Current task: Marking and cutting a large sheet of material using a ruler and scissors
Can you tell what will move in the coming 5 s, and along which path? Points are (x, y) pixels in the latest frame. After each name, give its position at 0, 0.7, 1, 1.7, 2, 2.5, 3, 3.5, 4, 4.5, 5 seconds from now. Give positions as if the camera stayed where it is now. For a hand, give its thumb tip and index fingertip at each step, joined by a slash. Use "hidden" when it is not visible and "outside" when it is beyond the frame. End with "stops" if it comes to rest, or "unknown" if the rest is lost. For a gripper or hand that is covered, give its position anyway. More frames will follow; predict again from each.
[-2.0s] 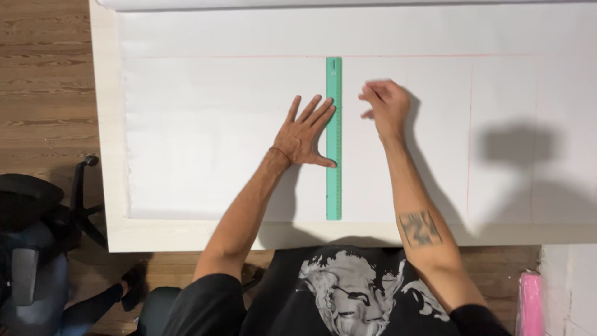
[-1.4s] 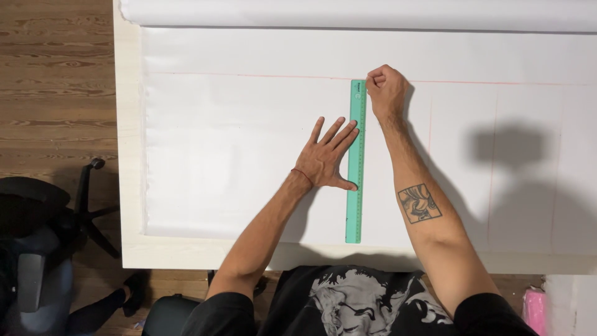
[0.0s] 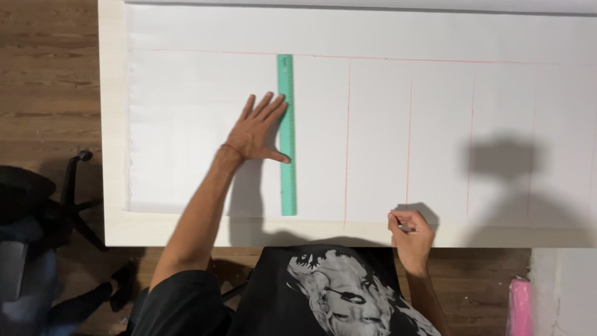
green plastic ruler: (287, 134) (275, 135) stops
small red marking chalk: (390, 215) (358, 216) (348, 213) (344, 193) (343, 193) (339, 185) (320, 141) (309, 74) (302, 79) (289, 57) (287, 60)
left hand: (288, 166)/(286, 104) (276, 166)/(276, 105) stops
right hand: (391, 218)/(393, 212) (357, 219)/(360, 214) (348, 216)/(351, 211) (345, 196)/(348, 191) (344, 196)/(346, 191) (340, 191)/(343, 185) (320, 142)/(325, 139) (309, 76)/(312, 72) (302, 80)/(305, 76) (289, 57)/(289, 52) (287, 62)/(287, 58)

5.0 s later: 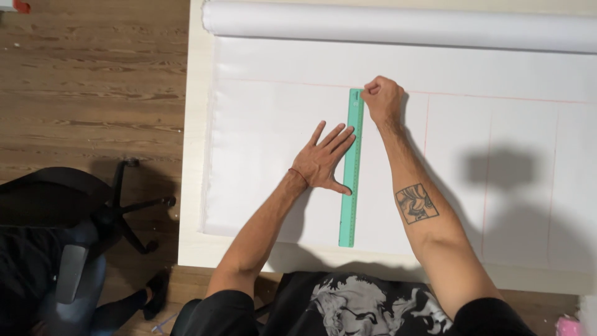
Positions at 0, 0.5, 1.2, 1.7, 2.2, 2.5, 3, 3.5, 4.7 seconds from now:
green plastic ruler: (352, 168) (351, 166) (291, 159) (288, 159) stops
small red marking chalk: (364, 91) (374, 145) (390, 230) (387, 221) (364, 232) (362, 228) (357, 222) (358, 221) (307, 84)
left hand: (352, 198)/(355, 137) (352, 195)/(354, 134) (295, 187)/(292, 127) (289, 189)/(290, 128) stops
right hand: (364, 92)/(365, 88) (351, 241)/(356, 246) (395, 236)/(394, 230) (389, 228)/(393, 222) (368, 238)/(372, 235) (367, 233)/(372, 231) (362, 227)/(367, 225) (362, 226)/(367, 224) (306, 85)/(307, 80)

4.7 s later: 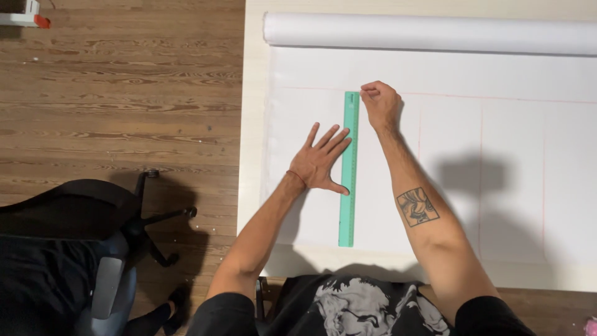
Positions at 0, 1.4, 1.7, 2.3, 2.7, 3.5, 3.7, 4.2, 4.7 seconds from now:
green plastic ruler: (349, 169) (348, 166) (304, 157) (286, 162) stops
small red marking chalk: (362, 91) (371, 250) (397, 239) (380, 232) (371, 234) (364, 229) (362, 227) (338, 170) (307, 87)
left hand: (350, 198)/(351, 139) (346, 195)/(349, 135) (307, 186)/(303, 128) (289, 191)/(289, 132) stops
right hand: (361, 92)/(362, 87) (370, 257)/(371, 252) (398, 243)/(399, 235) (384, 235)/(386, 229) (374, 239)/(376, 233) (367, 232)/(371, 227) (364, 230)/(367, 224) (339, 171)/(345, 166) (306, 88)/(307, 84)

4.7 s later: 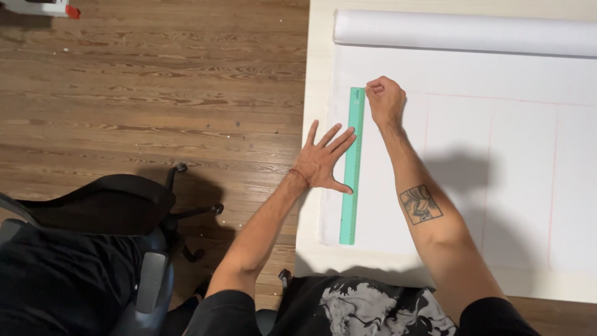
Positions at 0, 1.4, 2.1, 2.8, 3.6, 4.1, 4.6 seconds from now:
green plastic ruler: (353, 166) (347, 179) (334, 140) (338, 192) (375, 206) (590, 218) outside
small red marking chalk: (368, 88) (378, 166) (369, 88) (407, 227) (518, 324) outside hidden
left hand: (353, 195)/(356, 136) (353, 193)/(355, 134) (354, 193)/(356, 134) (342, 197)/(340, 142) (312, 200)/(299, 195) (448, 210)/(446, 202) outside
right hand: (366, 88)/(367, 85) (376, 169)/(378, 166) (369, 88)/(368, 84) (406, 231)/(407, 227) (525, 335)/(522, 324) outside outside

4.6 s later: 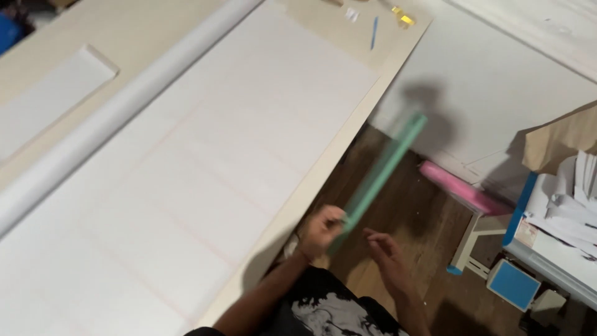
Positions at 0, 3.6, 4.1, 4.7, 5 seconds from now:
green plastic ruler: (379, 179) outside stops
left hand: (344, 224)/(344, 219) (419, 43)/(407, 45) (413, 45)/(401, 45) (376, 93)/(367, 80) (375, 96)/(369, 82)
right hand: (372, 242)/(368, 241) outside (399, 12)/(395, 13) (411, 7)/(413, 3) (397, 15)/(402, 19)

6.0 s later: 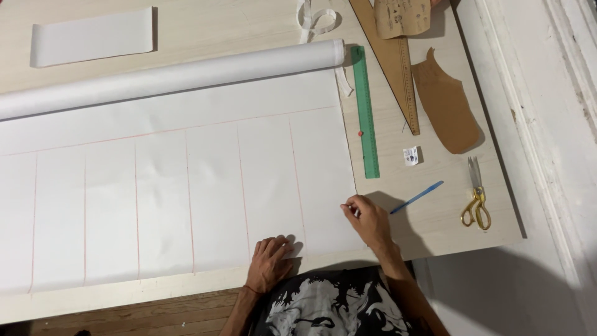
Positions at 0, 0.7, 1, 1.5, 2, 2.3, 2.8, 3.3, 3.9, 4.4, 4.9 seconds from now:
gold-handled scissors: (478, 193) (478, 193) (477, 195) (478, 194) (496, 194) (450, 194) (395, 148) (382, 100) (368, 95) stops
left hand: (292, 260)/(292, 246) (293, 261)/(291, 247) (294, 262)/(289, 248) (295, 262)/(291, 249) (293, 261)/(289, 248) (316, 263)/(315, 241) (346, 238)/(344, 223) (362, 179)/(347, 162) (367, 115)/(348, 105) stops
right hand: (342, 207)/(348, 207) (475, 225)/(482, 215) (474, 221)/(478, 212) (464, 218)/(496, 211) (468, 200)/(477, 190) (456, 202)/(429, 196) (394, 160)/(408, 179) (388, 103)/(405, 107) (383, 97)/(395, 96) stops

